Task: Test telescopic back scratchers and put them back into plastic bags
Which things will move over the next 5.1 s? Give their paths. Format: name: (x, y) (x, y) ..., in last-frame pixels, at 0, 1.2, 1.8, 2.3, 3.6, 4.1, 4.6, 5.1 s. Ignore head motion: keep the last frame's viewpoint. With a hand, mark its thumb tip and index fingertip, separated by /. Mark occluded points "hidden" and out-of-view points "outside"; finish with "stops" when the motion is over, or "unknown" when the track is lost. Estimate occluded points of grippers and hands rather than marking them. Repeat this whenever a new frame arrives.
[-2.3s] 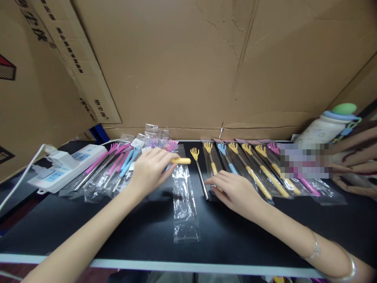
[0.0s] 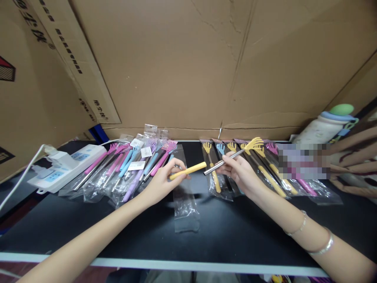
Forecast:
telescopic metal back scratcher with yellow claw: (233, 156) (238, 153) (239, 154) (240, 154) (231, 163) (230, 160) (226, 164) (223, 168)
yellow handle grip: (188, 171) (189, 172) (191, 173) (191, 176) (195, 179) (195, 175) (192, 177) (193, 179)
left hand: (187, 174)/(184, 172) (185, 174)/(191, 170) (186, 174)/(191, 172) (185, 175)/(193, 177) (190, 180)/(198, 178) (190, 179)/(196, 175) (188, 180)/(194, 175) (190, 183)/(197, 180)
right hand: (222, 156)/(226, 159) (226, 154)/(228, 155) (226, 154)/(228, 156) (226, 156)/(227, 158) (213, 167)/(215, 170) (235, 148)/(228, 155) (229, 155)/(222, 163) (227, 159)/(217, 167)

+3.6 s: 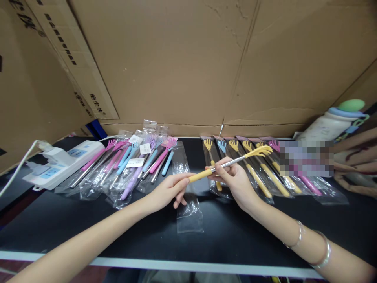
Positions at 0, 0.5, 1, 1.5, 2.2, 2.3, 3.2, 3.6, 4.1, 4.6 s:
telescopic metal back scratcher with yellow claw: (234, 161) (234, 157) (230, 162) (226, 166) (223, 169) (223, 169) (231, 167) (214, 151) (194, 179) (195, 171)
yellow handle grip: (196, 177) (197, 173) (193, 175) (195, 177) (195, 180) (194, 179) (195, 178) (228, 163) hidden hidden
left hand: (191, 179)/(199, 176) (191, 178)/(197, 173) (189, 178)/(194, 172) (190, 181)/(197, 178) (193, 183)/(199, 178) (192, 183)/(198, 178) (192, 181)/(197, 180) (183, 178)/(192, 180) (186, 179)/(190, 173) (181, 171)/(175, 171)
right hand: (215, 165)/(217, 168) (239, 145)/(231, 153) (233, 152)/(225, 160) (230, 156)/(219, 165) (228, 160)/(215, 169) (227, 161)/(214, 169) (212, 173)/(204, 172) (220, 160)/(221, 169) (207, 181)/(207, 180) (214, 173)/(215, 172)

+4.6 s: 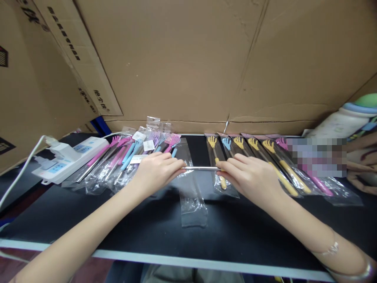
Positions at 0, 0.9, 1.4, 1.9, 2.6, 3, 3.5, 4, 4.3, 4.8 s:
telescopic metal back scratcher with yellow claw: (199, 168) (208, 147) (216, 145) (211, 153) (202, 176) (204, 177) (208, 155) (216, 139) (217, 133) (217, 133)
yellow handle grip: hidden (272, 148) (296, 148) hidden hidden hidden (256, 156) (294, 138) (319, 134) (327, 137)
left hand: (185, 168)/(179, 168) (153, 147)/(148, 148) (148, 145)/(144, 146) (162, 153)/(160, 154) (194, 176)/(189, 177) (197, 178)/(190, 177) (174, 155)/(169, 154) (153, 141)/(150, 141) (134, 134)/(133, 134) (126, 130)/(125, 129)
right hand: (219, 171)/(220, 169) (270, 152)/(272, 156) (289, 141)/(280, 158) unknown

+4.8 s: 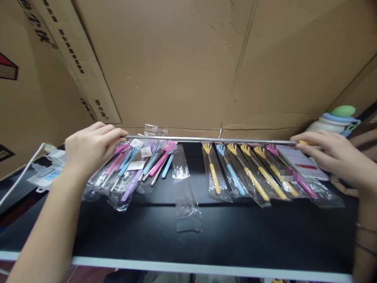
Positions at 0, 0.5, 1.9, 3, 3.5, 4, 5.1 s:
telescopic metal back scratcher with yellow claw: (209, 140) (211, 142) (198, 183) (203, 168) (208, 175) (206, 179) (215, 161)
yellow handle grip: (305, 143) (300, 146) (216, 184) hidden hidden (291, 182) (325, 167)
left hand: (125, 137)/(124, 136) (136, 143)/(136, 143) (189, 183)/(187, 183) (164, 169)/(160, 169) (120, 174)/(121, 174) (150, 176)/(150, 177) (128, 159)/(128, 157)
right hand: (296, 146)/(289, 142) (288, 149)/(283, 146) (214, 182)/(212, 183) (241, 170)/(241, 167) (293, 178)/(293, 172) (263, 181)/(260, 179) (298, 169)/(300, 163)

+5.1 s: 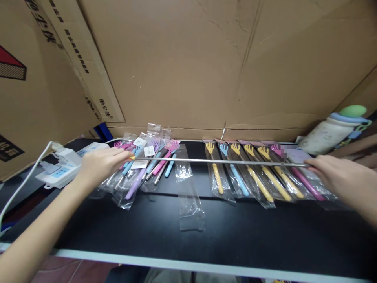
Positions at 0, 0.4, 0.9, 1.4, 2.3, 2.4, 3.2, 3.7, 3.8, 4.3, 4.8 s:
telescopic metal back scratcher with yellow claw: (218, 161) (216, 159) (209, 156) (209, 168) (217, 165) (217, 164) (209, 168) (209, 173) (207, 170) (203, 165) (201, 166)
yellow handle grip: (332, 169) (343, 164) (276, 158) (247, 169) hidden hidden (273, 172) (251, 175) (246, 171) (229, 171) (225, 177)
left hand: (132, 158)/(131, 156) (124, 157)/(125, 155) (176, 155)/(173, 155) (196, 164)/(191, 168) (114, 161)/(115, 163) (114, 160)/(115, 162) (170, 164)/(168, 164) (196, 170)/(191, 172) (194, 168)/(190, 168) (181, 157)/(183, 159) (180, 158)/(180, 148)
right hand: (303, 171)/(305, 164) (311, 166)/(310, 163) (243, 158)/(246, 159) (221, 169)/(225, 171) (316, 172)/(318, 168) (315, 171)/(317, 168) (245, 171)/(245, 170) (222, 173)/(227, 176) (221, 172)/(223, 172) (223, 172)/(225, 174) (220, 176)/(220, 180)

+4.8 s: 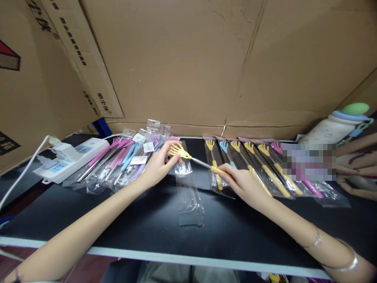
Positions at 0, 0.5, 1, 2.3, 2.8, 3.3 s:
telescopic metal back scratcher with yellow claw: (201, 163) (214, 148) (220, 143) (217, 147) (219, 145) (217, 179)
yellow handle grip: (225, 175) (234, 168) (239, 170) (235, 170) (240, 164) (254, 180)
empty clear plastic bag: (188, 187) (189, 188) (188, 185) (187, 174) (182, 163) (183, 158)
left hand: (180, 154)/(181, 145) (191, 219)/(206, 194) (178, 216)/(206, 198) (194, 188)/(199, 187) (188, 170)/(189, 174) (186, 165)/(188, 170)
right hand: (220, 173)/(220, 177) (229, 160)/(223, 168) (231, 159)/(224, 163) (228, 162)/(223, 164) (233, 164)/(231, 156) (249, 189)/(238, 180)

